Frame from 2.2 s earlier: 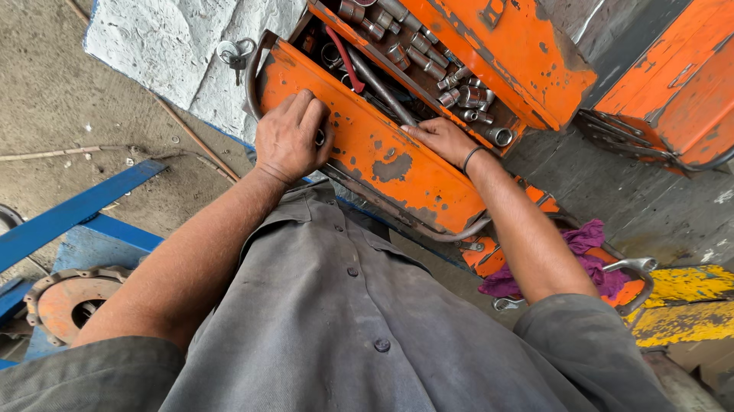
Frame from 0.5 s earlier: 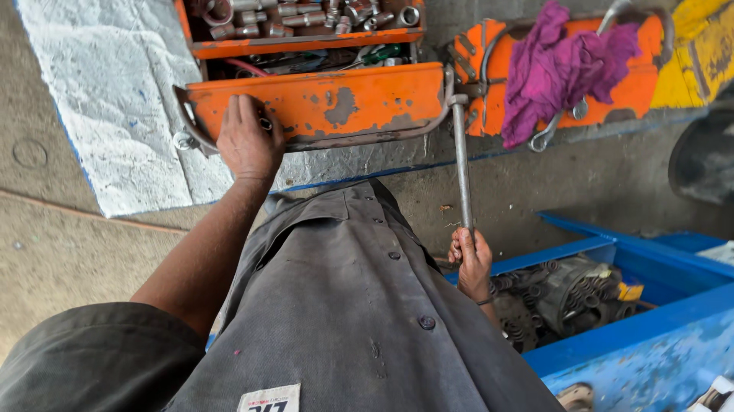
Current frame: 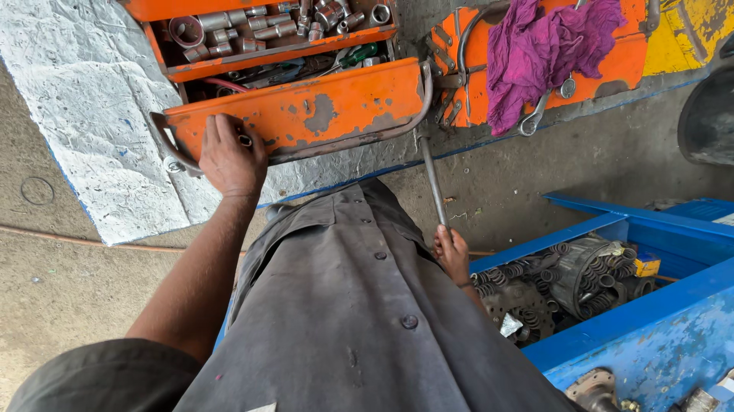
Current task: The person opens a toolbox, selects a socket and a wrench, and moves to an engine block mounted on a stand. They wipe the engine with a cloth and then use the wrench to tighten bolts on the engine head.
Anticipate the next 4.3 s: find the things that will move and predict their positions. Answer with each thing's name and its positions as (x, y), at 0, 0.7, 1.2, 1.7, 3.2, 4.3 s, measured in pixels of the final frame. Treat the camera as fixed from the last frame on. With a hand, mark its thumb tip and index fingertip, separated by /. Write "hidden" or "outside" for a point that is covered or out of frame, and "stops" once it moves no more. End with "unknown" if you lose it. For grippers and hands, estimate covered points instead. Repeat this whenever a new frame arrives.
long steel pipe with flared end: (434, 183) (428, 136) (424, 128) hidden hidden hidden
small steel socket: (244, 141) (245, 139) (246, 141) (250, 139) (258, 138) (268, 210)
left hand: (247, 129)/(237, 129) (246, 126)/(237, 125) (244, 126)/(237, 125) (246, 123)/(241, 122) (256, 122)/(245, 116) (255, 178)/(255, 181)
right hand: (442, 226)/(438, 236) (419, 144)/(429, 155) (416, 131)/(423, 122) (404, 44)/(404, 43) (303, 42)/(305, 35) (318, 66)/(324, 49)

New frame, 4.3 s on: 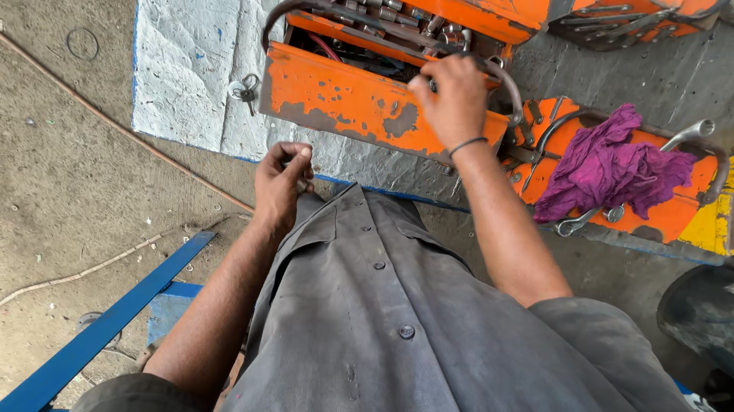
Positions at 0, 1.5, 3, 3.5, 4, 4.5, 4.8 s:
worn orange cantilever toolbox: (396, 71) (381, 113) (398, 137) (383, 140) (375, 127) stops
slim steel socket extension bar: hidden hidden hidden (362, 72) (469, 164) (419, 278) (428, 261)
left hand: (308, 149)/(305, 150) (292, 160)/(299, 175) (321, 175)/(314, 179) (323, 172)/(314, 179) (314, 188)/(304, 191) (293, 218)/(289, 230) (294, 211)/(291, 223)
right hand: (417, 81)/(430, 70) (433, 198)/(429, 184) (345, 120)/(343, 122) (394, 66)/(393, 49) (517, 167)/(508, 155) (412, 245)/(408, 243) (420, 236)/(420, 231)

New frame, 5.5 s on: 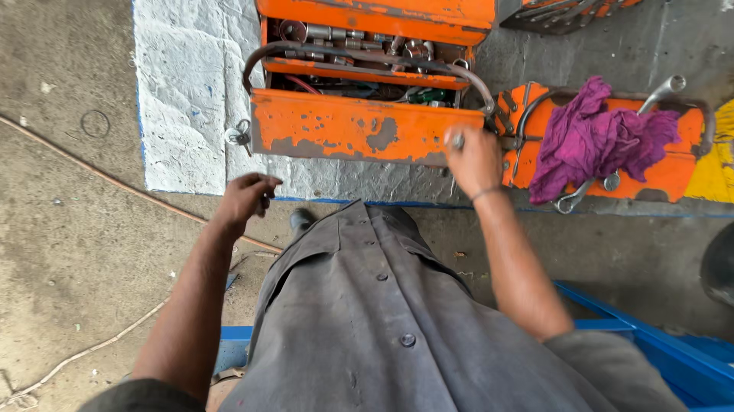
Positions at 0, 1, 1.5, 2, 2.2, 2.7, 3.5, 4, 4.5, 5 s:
worn orange cantilever toolbox: (373, 86) (379, 62) (374, 79) (370, 96) (368, 102) (359, 105) stops
slim steel socket extension bar: (456, 143) (420, 99) (403, 84) (386, 69) (380, 64) (392, 124) (386, 98) (388, 98) stops
round silver padlock: (235, 135) (235, 135) (235, 135) (235, 135) (235, 135) (235, 135) (235, 135) (235, 135) (240, 137) (187, 131)
keys on a ring: (244, 141) (244, 141) (244, 141) (244, 141) (244, 141) (244, 141) (244, 141) (244, 141) (224, 144) (198, 148)
left hand: (278, 184)/(281, 186) (271, 260)/(279, 249) (271, 286)/(277, 275) (260, 297)/(268, 286) (233, 262)/(242, 255) (227, 122)/(225, 123) (265, 102)/(284, 89) (225, 134)/(210, 133) (241, 140)/(224, 127) (196, 135)/(187, 123)
right hand: (448, 141)/(445, 138) (411, 115)/(413, 103) unknown

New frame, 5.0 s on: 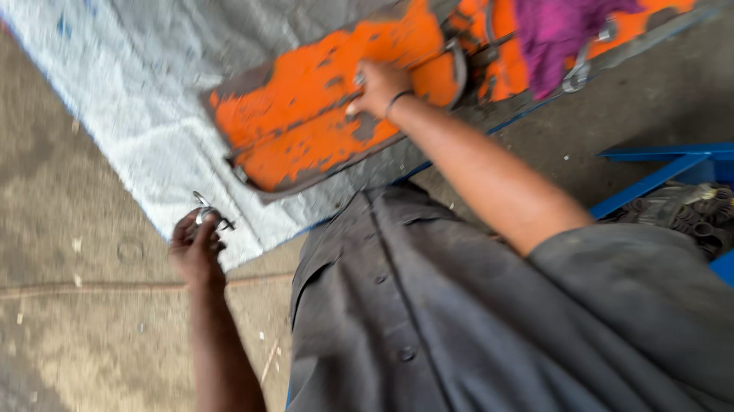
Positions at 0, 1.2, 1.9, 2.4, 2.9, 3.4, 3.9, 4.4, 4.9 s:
small steel socket: hidden hidden hidden hidden hidden hidden hidden (309, 240) (271, 231)
slim steel socket extension bar: (360, 78) (353, 71) (385, 107) (368, 102) (354, 110) (351, 106) (341, 93) (473, 128) (372, 217)
round silver padlock: (208, 214) (337, 132) (356, 118) (350, 120) (344, 120) (349, 123) (355, 127) (362, 131) (362, 131)
keys on a ring: (225, 223) (344, 150) hidden hidden hidden hidden hidden (426, 134) hidden
left hand: (217, 214)/(204, 209) (340, 127)/(329, 122) (353, 122)/(350, 125) (350, 130)/(339, 117) (356, 128)/(340, 119) (357, 128)/(338, 119) (352, 130)/(337, 123) (335, 260)/(321, 256) (301, 256)/(290, 246)
right hand: (343, 112)/(355, 78) (342, 111)/(356, 80) (359, 116)/(367, 124) (353, 109)/(365, 119) (349, 121)/(371, 117) (349, 119)/(355, 110) (337, 101)/(340, 90) (435, 131)/(439, 129) (321, 297)/(324, 271)

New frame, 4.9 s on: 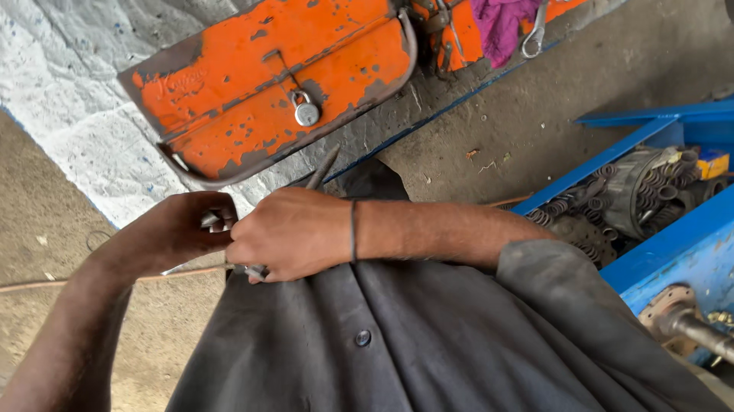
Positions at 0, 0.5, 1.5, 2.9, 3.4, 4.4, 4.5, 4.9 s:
long steel pipe with flared end: hidden hidden (392, 75) outside outside outside outside outside
small steel socket: (211, 219) (229, 230) (269, 216) hidden hidden hidden hidden hidden
slim steel socket extension bar: (304, 200) (412, 119) (410, 110) (611, 132) (625, 149) outside outside outside
purple cloth rag: (505, 23) (505, 23) (505, 23) outside outside outside outside outside
long silver double ring wrench: (539, 23) (539, 23) (539, 23) (539, 23) outside outside outside outside
left hand: (245, 243)/(235, 233) (248, 198)/(251, 206) (277, 187)/(286, 206) outside outside outside outside outside
right hand: (253, 284)/(255, 258) (399, 119)/(403, 119) (399, 122)/(406, 117) (591, 122)/(580, 122) (610, 136)/(598, 138) outside outside outside

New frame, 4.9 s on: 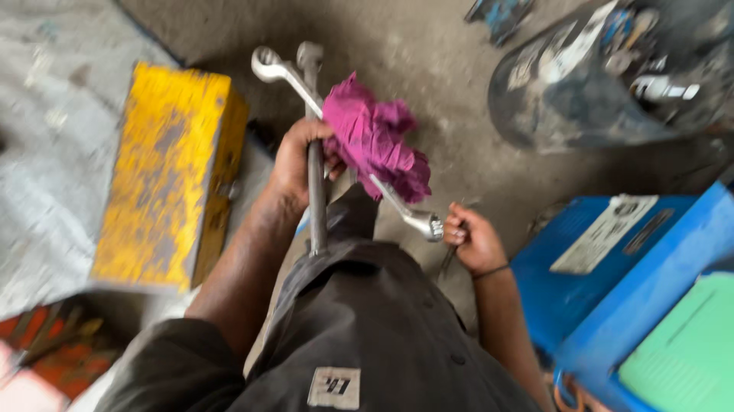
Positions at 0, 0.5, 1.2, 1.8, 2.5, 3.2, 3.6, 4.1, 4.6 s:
long steel pipe with flared end: (314, 151) outside outside outside outside outside outside outside outside
slim steel socket extension bar: (451, 250) (443, 21) outside outside outside outside outside outside outside
purple cloth rag: (373, 140) (345, 19) outside outside outside outside outside outside outside
long silver double ring wrench: (347, 143) outside outside outside outside outside outside outside hidden
left hand: (326, 125)/(322, 138) outside outside outside outside outside outside outside outside
right hand: (464, 207)/(457, 207) outside/(415, 11) outside outside outside outside outside outside outside

